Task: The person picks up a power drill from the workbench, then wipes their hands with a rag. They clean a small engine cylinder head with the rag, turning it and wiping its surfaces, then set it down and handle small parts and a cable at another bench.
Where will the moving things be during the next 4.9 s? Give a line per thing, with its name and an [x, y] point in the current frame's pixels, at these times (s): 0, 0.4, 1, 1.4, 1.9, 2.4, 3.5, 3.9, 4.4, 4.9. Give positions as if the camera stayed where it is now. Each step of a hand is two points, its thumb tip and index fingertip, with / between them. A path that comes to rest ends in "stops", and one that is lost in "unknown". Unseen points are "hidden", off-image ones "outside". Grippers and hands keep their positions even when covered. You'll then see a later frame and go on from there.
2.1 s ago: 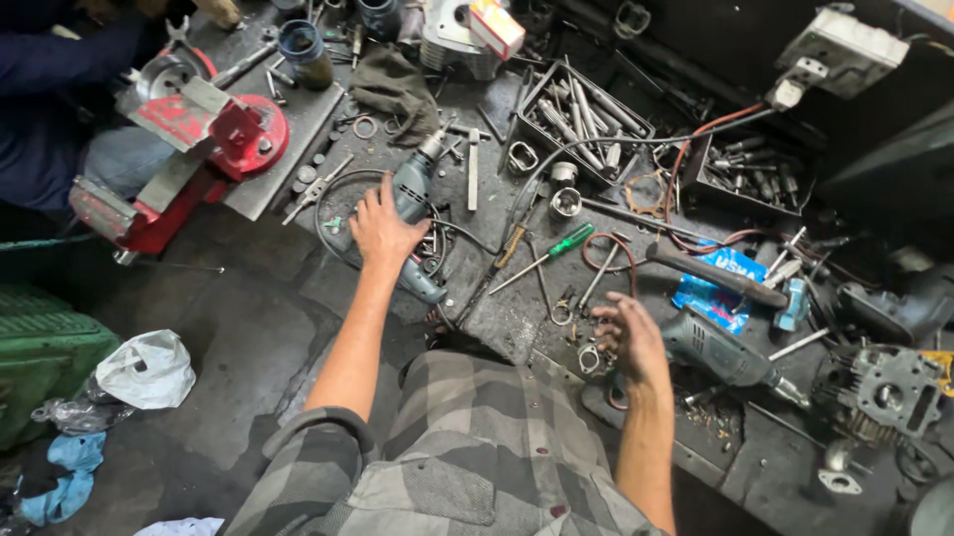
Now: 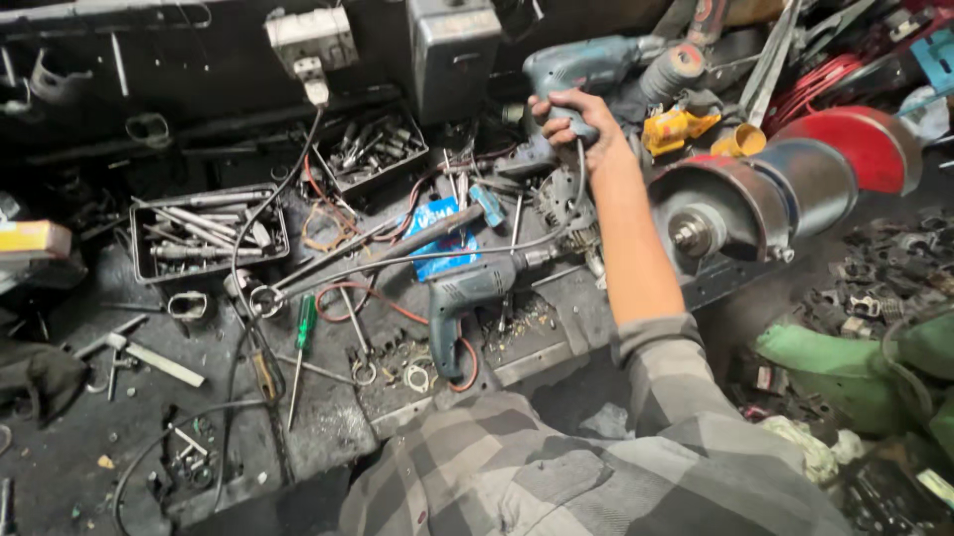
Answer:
blue-grey corded power drill: [574, 71] [565, 79] [550, 121] hidden hidden hidden hidden hidden hidden hidden
metal tap wrench: outside outside outside outside outside [311, 451] [292, 476] [232, 498] [177, 504] [114, 364]
right hand: [554, 88]/[532, 94] [535, 67]/[522, 89] [523, 106]/[532, 93] [331, 292]/[318, 283] [348, 441]/[348, 430] [292, 420]/[290, 439] [260, 461]/[268, 469] [215, 479]/[220, 489] [162, 488]/[170, 498] [95, 377]/[110, 327]

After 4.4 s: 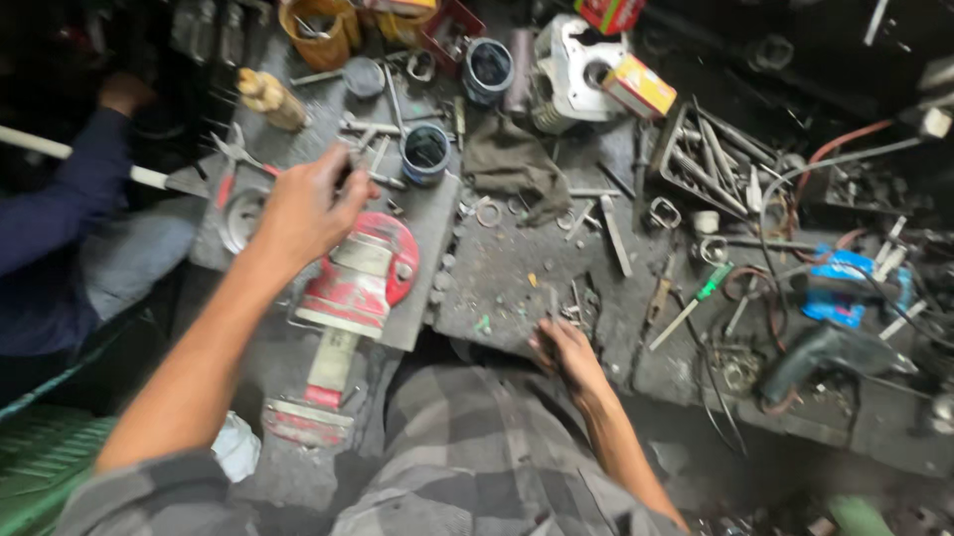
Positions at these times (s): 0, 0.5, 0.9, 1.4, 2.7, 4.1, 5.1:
metal tap wrench: [555, 342] [563, 213] [468, 384] outside outside hidden hidden
small metal threading tap: [343, 171] [360, 418] outside outside outside hidden hidden
left hand: [362, 183]/[351, 183] [369, 428]/[372, 407] outside/[405, 526] outside outside outside outside
right hand: [545, 322]/[539, 330] [540, 205]/[569, 174] [531, 133]/[552, 98] outside outside outside outside

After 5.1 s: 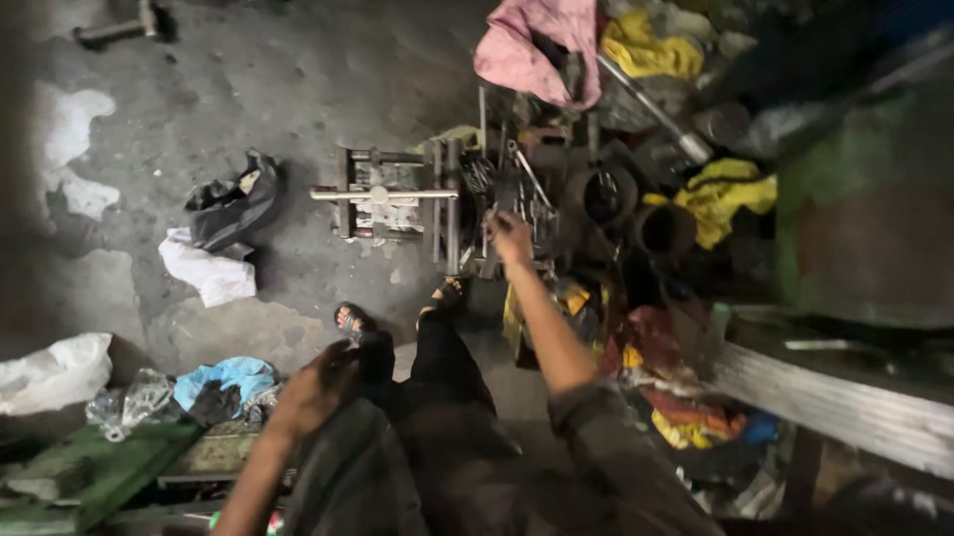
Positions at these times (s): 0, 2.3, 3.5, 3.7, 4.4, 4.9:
left hand: [355, 372]/[346, 342] outside outside outside outside outside
right hand: [483, 216]/[481, 216] [68, 434]/[90, 417] outside outside outside outside

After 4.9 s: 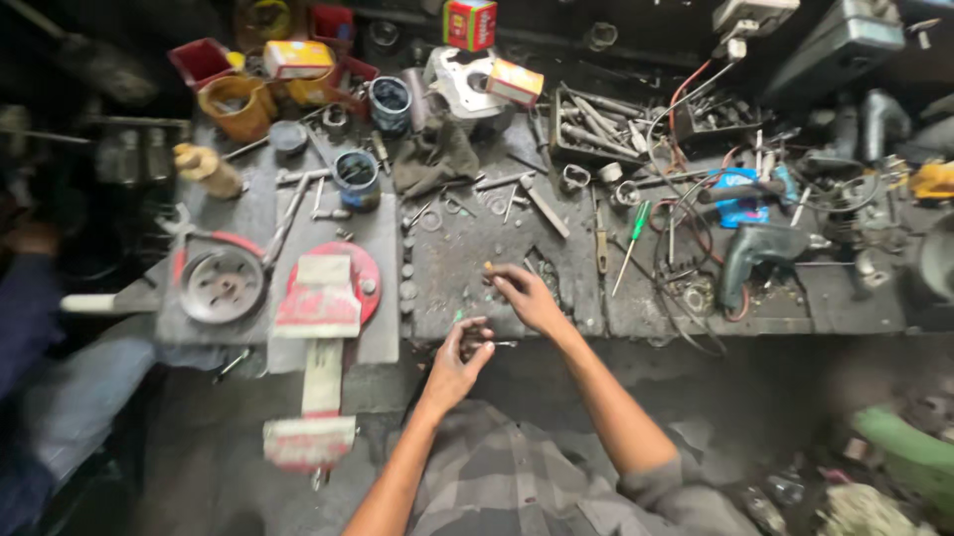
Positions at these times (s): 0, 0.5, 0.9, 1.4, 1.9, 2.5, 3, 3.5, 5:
dirty olive-grey rag: [435, 161] [435, 161] [474, 236] [659, 249] [615, 273] [587, 278] [572, 284] [612, 281] [526, 252]
left hand: [488, 348]/[482, 325] [460, 280]/[448, 263] [473, 214]/[477, 195] [671, 276]/[665, 234] [588, 214]/[589, 173] [618, 263]/[599, 230] [550, 243]/[553, 246] [587, 282]/[579, 277] [624, 277]/[576, 218]
right hand: [492, 278]/[481, 270] [449, 179]/[448, 155] [569, 249]/[551, 236] [670, 217]/[641, 204] [610, 232]/[589, 234] [622, 221]/[608, 239] [600, 254]/[608, 219] [663, 264]/[668, 218] [572, 232]/[539, 206]

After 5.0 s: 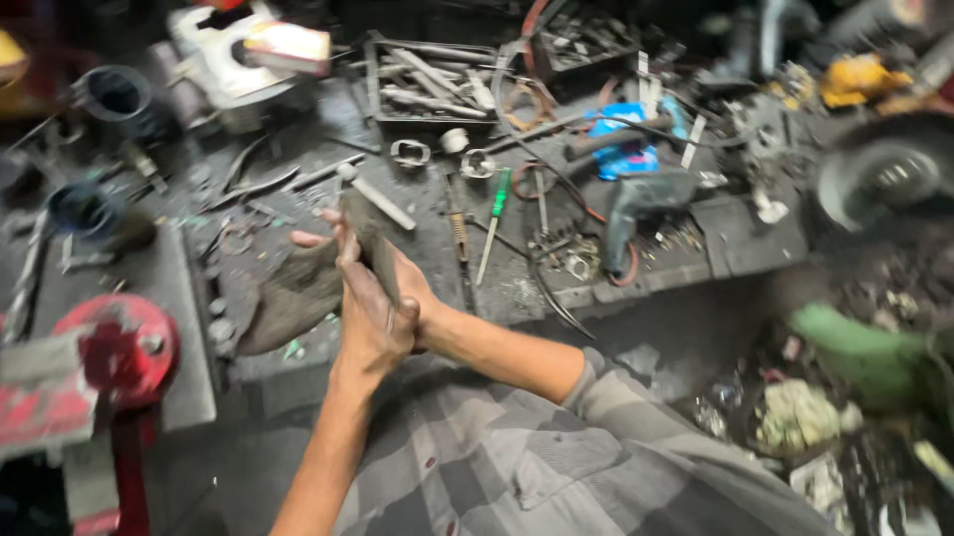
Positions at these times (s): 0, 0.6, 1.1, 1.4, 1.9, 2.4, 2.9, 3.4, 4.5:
dirty olive-grey rag: [320, 280] [378, 275] [364, 275] [358, 299] [332, 256] [265, 280] [289, 272] [260, 325] [285, 413]
small engine cylinder head: [760, 127] [760, 127] [760, 127] [760, 127] [760, 127] [760, 127] [784, 219] [484, 264] [319, 306]
left hand: [422, 305]/[366, 233] [388, 302]/[374, 200] [303, 236]/[356, 190] [301, 216]/[358, 175] [299, 227]/[321, 204] [216, 263]/[243, 274] [243, 240]/[269, 247] [218, 303]/[237, 296] [249, 407]/[274, 385]
right hand: [360, 254]/[328, 219] [388, 224]/[362, 212] [355, 281]/[351, 202] [355, 275]/[336, 208] [534, 213]/[533, 191] [720, 175]/[801, 133] [730, 253]/[818, 254] [499, 309]/[519, 231] [336, 319]/[344, 297]

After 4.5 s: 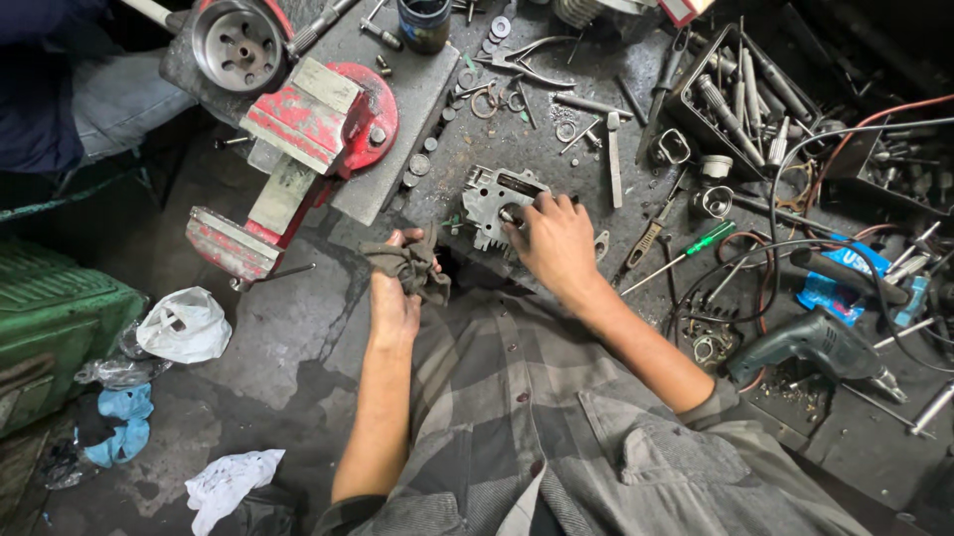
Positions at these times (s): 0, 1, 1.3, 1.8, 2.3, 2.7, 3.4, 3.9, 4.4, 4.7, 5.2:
dirty olive-grey rag: [410, 264] [388, 284] [429, 267] [576, 306] [557, 342] [626, 286] [535, 282] [519, 170] [477, 206] [470, 214] [525, 159]
small engine cylinder head: [507, 208] [509, 213] [509, 213] [509, 213] [509, 213] [509, 213] [495, 199] [478, 215] stops
left hand: [392, 238]/[418, 237] [370, 261]/[397, 250] [404, 254]/[426, 217] [538, 313]/[542, 286] [550, 362]/[541, 343] [510, 266]/[516, 260] [440, 233]/[454, 234] [462, 262]/[426, 221] [469, 265]/[435, 211] stops
right hand: [507, 228]/[525, 217] [413, 144]/[419, 137] [462, 277]/[454, 237] [614, 302]/[607, 297] [571, 357]/[571, 328] [629, 284]/[633, 235] [532, 297]/[540, 268] [530, 209]/[509, 171] [518, 229]/[484, 194] [514, 228]/[482, 198] [522, 220]/[493, 184]

